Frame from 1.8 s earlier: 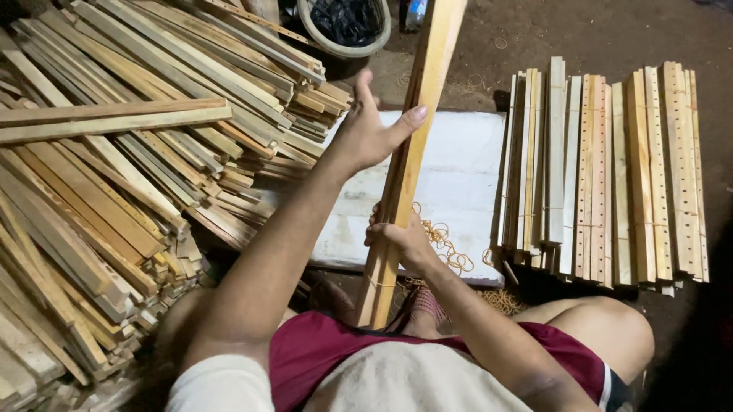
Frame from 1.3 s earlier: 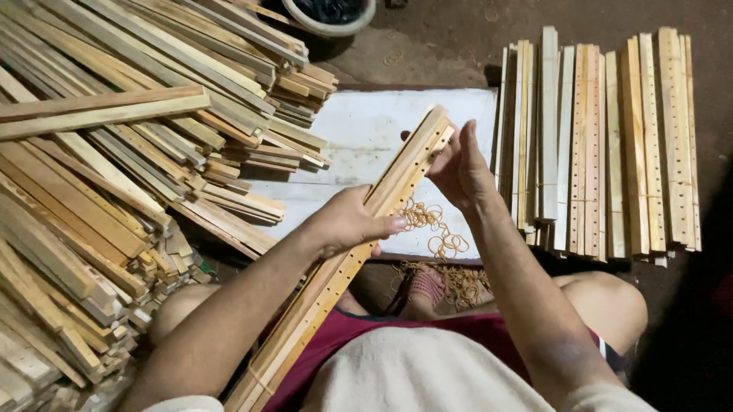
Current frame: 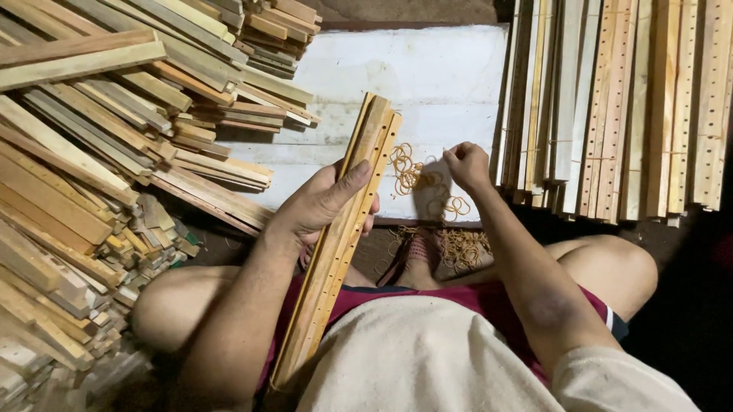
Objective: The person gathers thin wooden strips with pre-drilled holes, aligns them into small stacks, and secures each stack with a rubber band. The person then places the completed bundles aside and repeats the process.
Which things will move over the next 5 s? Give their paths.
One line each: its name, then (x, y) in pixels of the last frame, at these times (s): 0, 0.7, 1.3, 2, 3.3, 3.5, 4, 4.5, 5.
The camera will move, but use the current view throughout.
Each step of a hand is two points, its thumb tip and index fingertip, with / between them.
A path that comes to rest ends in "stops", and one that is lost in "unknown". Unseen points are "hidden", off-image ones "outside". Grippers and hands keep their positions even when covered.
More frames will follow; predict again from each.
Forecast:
bundle of drilled wooden strips: (337, 243) (316, 255) (330, 251) (349, 253) (425, 80) (488, 77) (669, 88) (656, 103) (660, 123)
orange rubber band: (441, 160) (395, 150) (370, 157) (403, 151) outside outside hidden hidden hidden
left hand: (371, 162)/(374, 181) (366, 147)/(381, 159) (387, 178)/(383, 164) (382, 252)/(376, 243) (439, 69)/(423, 81) (487, 104)/(462, 106) (627, 155)/(609, 145) (611, 162)/(591, 167) (457, 127)/(466, 138)
right hand: (442, 156)/(448, 158) (404, 124)/(399, 143) (430, 106)/(427, 117) (484, 61)/(435, 88) (399, 213)/(409, 190) (439, 195)/(461, 161) (603, 149)/(647, 138) (607, 160)/(648, 147) (464, 155)/(487, 116)

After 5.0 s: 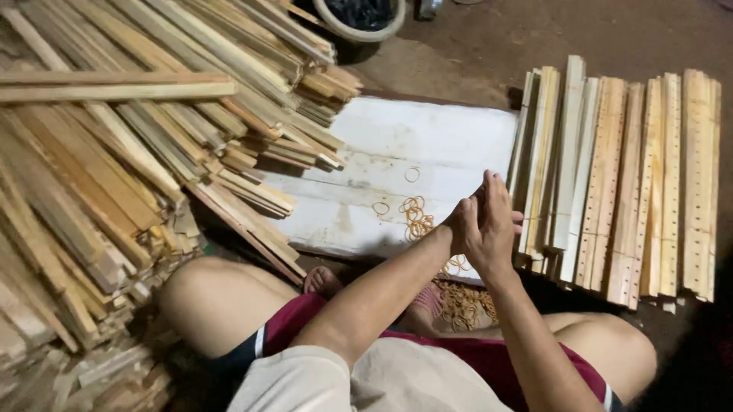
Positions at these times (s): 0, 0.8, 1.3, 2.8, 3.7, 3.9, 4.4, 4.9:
bundle of drilled wooden strips: (112, 87) (112, 87) (62, 82) (113, 140) (150, 196) (137, 200) stops
left hand: (464, 180)/(471, 193) (274, 153)/(291, 154) (234, 183)/(246, 185) (200, 204)/(199, 211) (163, 190)/(186, 206) (148, 192)/(185, 226) (172, 196)/(183, 219) (173, 198)/(188, 221)
right hand: (467, 202)/(488, 172) (306, 149)/(311, 145) (209, 111)/(194, 56) (213, 191)/(224, 204) (225, 244)/(243, 251) (205, 174)/(221, 177) (190, 152)/(194, 146) (179, 151)/(187, 151)

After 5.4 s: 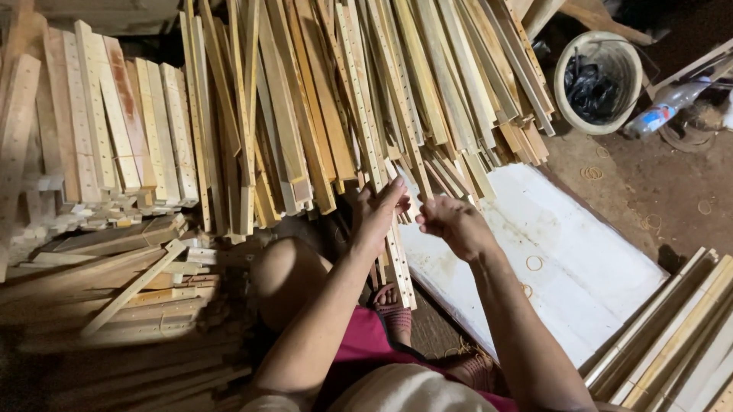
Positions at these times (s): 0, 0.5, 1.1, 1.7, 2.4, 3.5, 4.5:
bundle of drilled wooden strips: (374, 166) (372, 160) (362, 147) (366, 155) (363, 156) (359, 154) (370, 149)
left hand: (398, 186)/(387, 193) (399, 182)/(394, 187) (389, 180)/(385, 194) (391, 185)/(385, 184) (390, 182)/(382, 188) (387, 179)/(378, 179) (396, 176)/(387, 177)
right hand: (428, 200)/(424, 209) (407, 263)/(407, 267) (407, 140)/(410, 144) (430, 130)/(438, 129) (378, 149)/(389, 148) (431, 144)/(433, 144) (444, 111)/(441, 123)

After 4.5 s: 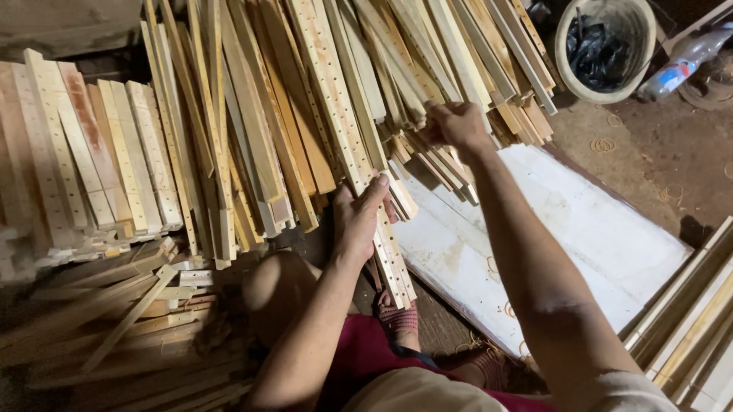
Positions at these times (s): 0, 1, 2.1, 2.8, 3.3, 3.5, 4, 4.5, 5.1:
bundle of drilled wooden strips: (353, 154) (354, 153) (342, 162) (342, 162) (344, 163) (342, 162) (349, 168) (400, 165) (526, 203)
left hand: (382, 182)/(375, 181) (381, 179)/(373, 178) (373, 186)/(367, 199) (373, 190)/(366, 203) (375, 187)/(369, 202) (375, 188)/(367, 204) (381, 195)/(384, 208) (428, 212)/(428, 195) (544, 260)/(525, 243)
right hand: (432, 101)/(430, 115) (431, 109)/(428, 115) (383, 116)/(398, 96) (378, 114)/(378, 109) (390, 118)/(404, 123) (407, 106)/(406, 114) (376, 130)/(390, 140) (469, 271)/(454, 270) (505, 351)/(509, 320)

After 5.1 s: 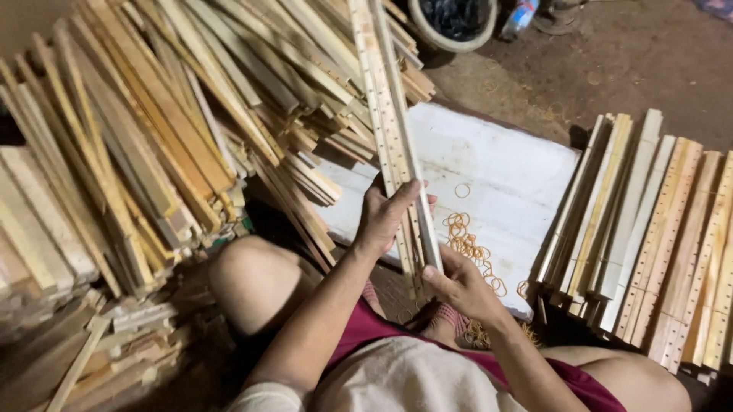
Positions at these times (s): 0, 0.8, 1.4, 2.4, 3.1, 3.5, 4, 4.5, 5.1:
bundle of drilled wooden strips: (392, 143) (234, 169) (215, 168) (190, 175) (179, 175) (252, 163) (357, 139) (390, 167) (419, 278)
left hand: (418, 185)/(410, 180) (264, 167)/(283, 180) (256, 178)/(263, 178) (250, 190)/(221, 181) (245, 193)/(244, 196) (295, 187)/(298, 169) (404, 196)/(397, 173) (416, 133)/(411, 142) (466, 289)/(438, 245)
right hand: (416, 276)/(414, 249) (299, 209)/(306, 234) (272, 167)/(278, 164) (269, 146)/(280, 160) (237, 141)/(244, 146) (331, 235)/(331, 231) (383, 274)/(426, 202) (396, 317)/(406, 267) (675, 131)/(577, 106)

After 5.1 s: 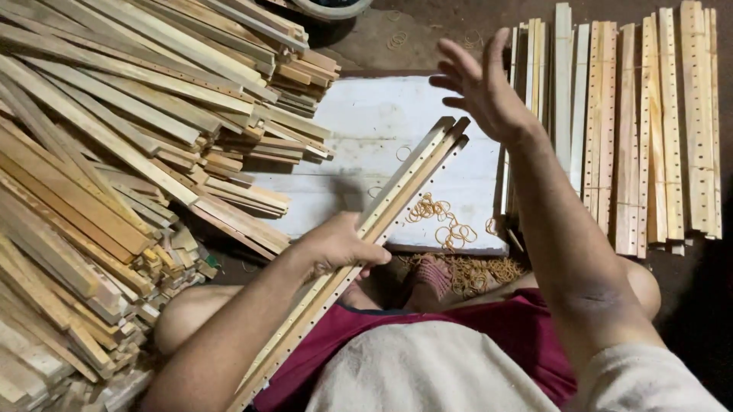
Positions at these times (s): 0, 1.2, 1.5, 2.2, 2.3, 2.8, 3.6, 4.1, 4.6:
bundle of drilled wooden strips: (347, 265) (356, 270) (357, 264) (345, 273) (350, 276) (340, 273) (382, 155) (298, 239) (342, 292)
orange rubber band: hidden (440, 203) (436, 184) (416, 191) (428, 165) (371, 196) (405, 63) (215, 276) hidden
left hand: (388, 261)/(362, 225) (412, 219)/(398, 213) (411, 215)/(395, 209) (403, 222)/(395, 213) (403, 232)/(397, 223) (397, 216)/(387, 207) (394, 208)/(383, 190) (412, 254)/(411, 249) (380, 275)/(352, 243)
right hand: (506, 38)/(437, 39) (435, 205)/(442, 206) (439, 179)/(445, 185) (430, 171)/(427, 180) (437, 160)/(434, 164) (404, 182)/(407, 188) (432, 110)/(415, 111) (413, 177)/(408, 169) (389, 207)/(372, 198)

